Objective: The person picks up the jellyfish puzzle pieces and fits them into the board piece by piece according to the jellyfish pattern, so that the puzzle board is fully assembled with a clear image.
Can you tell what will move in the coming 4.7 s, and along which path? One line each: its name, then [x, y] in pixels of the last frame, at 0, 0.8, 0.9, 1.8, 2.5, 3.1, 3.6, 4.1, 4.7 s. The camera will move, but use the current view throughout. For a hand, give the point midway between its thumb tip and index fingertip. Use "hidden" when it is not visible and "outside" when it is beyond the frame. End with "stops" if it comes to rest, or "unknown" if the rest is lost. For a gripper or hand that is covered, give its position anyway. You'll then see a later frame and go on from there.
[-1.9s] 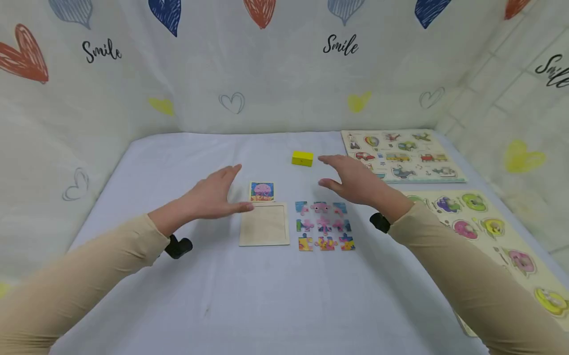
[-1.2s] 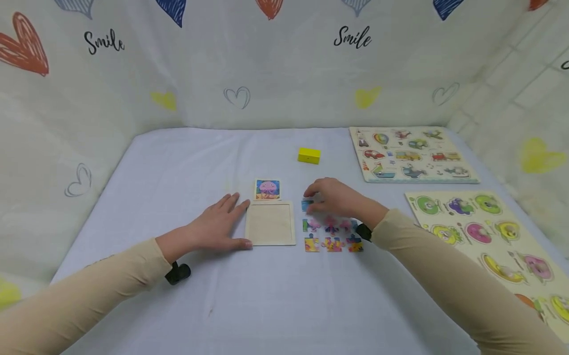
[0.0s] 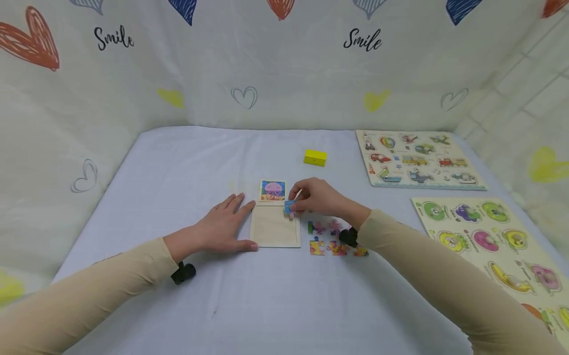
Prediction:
blue corner puzzle piece: [290, 209] [261, 212] stops
pink jellyfish eyes puzzle piece: [332, 210] [332, 210] [332, 210] [332, 210] [332, 210] [332, 210] [331, 210] [310, 205] [276, 211]
right hand: [298, 206] [272, 210] [271, 210] [274, 214] [290, 207] [342, 203] [341, 211] [321, 204] [287, 209]

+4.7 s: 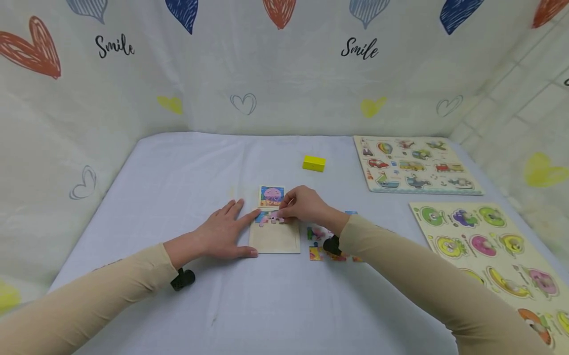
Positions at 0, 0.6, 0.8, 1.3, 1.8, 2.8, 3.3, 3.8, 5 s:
blue and pink corner puzzle piece: [351, 214] [351, 214] [351, 214] [351, 214] [351, 215] [352, 216] [343, 210] [298, 212] [288, 218]
right hand: [286, 214] [283, 215] [283, 216] [283, 216] [301, 208] [358, 218] [351, 211] [307, 210] [297, 216]

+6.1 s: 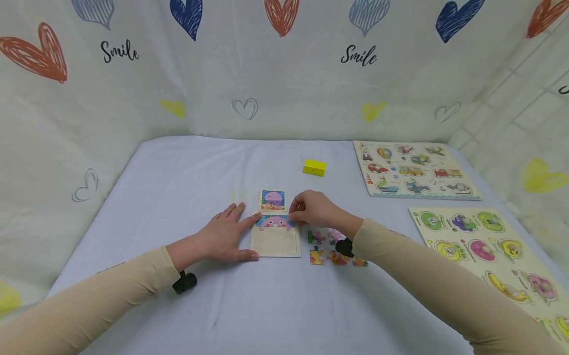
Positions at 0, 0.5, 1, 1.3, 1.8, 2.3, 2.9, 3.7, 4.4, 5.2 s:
green and pink edge puzzle piece: [317, 237] [314, 237] [313, 237] [309, 234] [267, 233] stops
right hand: [298, 219] [323, 234] [324, 238] [320, 231] [279, 230] [273, 230] [272, 230] [277, 228] [340, 229] [336, 230]

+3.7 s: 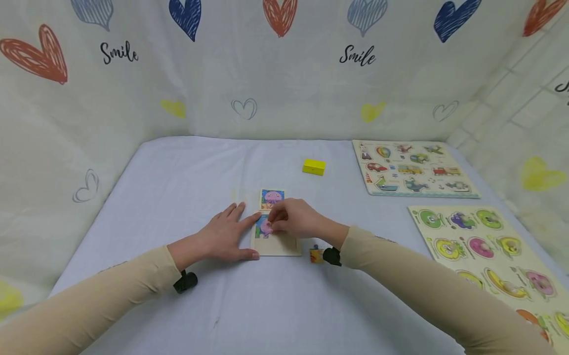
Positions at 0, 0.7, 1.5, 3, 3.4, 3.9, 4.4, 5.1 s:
pink jellyfish body puzzle piece: hidden [336, 234] [329, 231] [275, 233] stops
right hand: [277, 227] [339, 228] [336, 228] [284, 231] [284, 230] [284, 228] [285, 228] [355, 231]

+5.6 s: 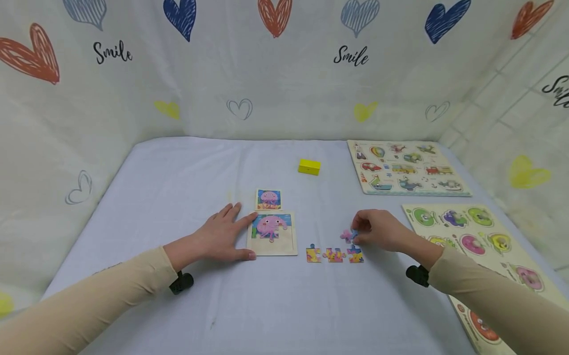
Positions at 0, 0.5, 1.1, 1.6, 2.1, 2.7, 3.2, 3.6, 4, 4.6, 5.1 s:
pink and blue edge puzzle piece: [349, 236] [332, 227] [285, 231] stops
yellow and orange corner puzzle piece: [313, 254] [313, 254] [313, 254] [313, 254] [313, 254] [313, 254] [312, 254] [312, 254] [297, 247] [258, 244] [258, 245]
right hand: [361, 238] [344, 226] [296, 227] [293, 228] [291, 228] [308, 233] [320, 254] [319, 255] [305, 242] [267, 236] [264, 240]

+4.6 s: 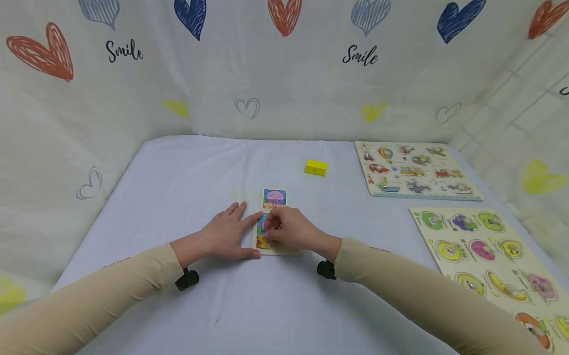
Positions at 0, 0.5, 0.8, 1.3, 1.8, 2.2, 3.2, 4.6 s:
orange and pink tentacle puzzle piece: [337, 256] [337, 256] [337, 256] [337, 256] [337, 256] [337, 256] [316, 246] [275, 244]
right hand: [272, 235] [269, 240] [270, 238] [270, 236] [287, 232] [333, 240] [328, 244] [285, 242]

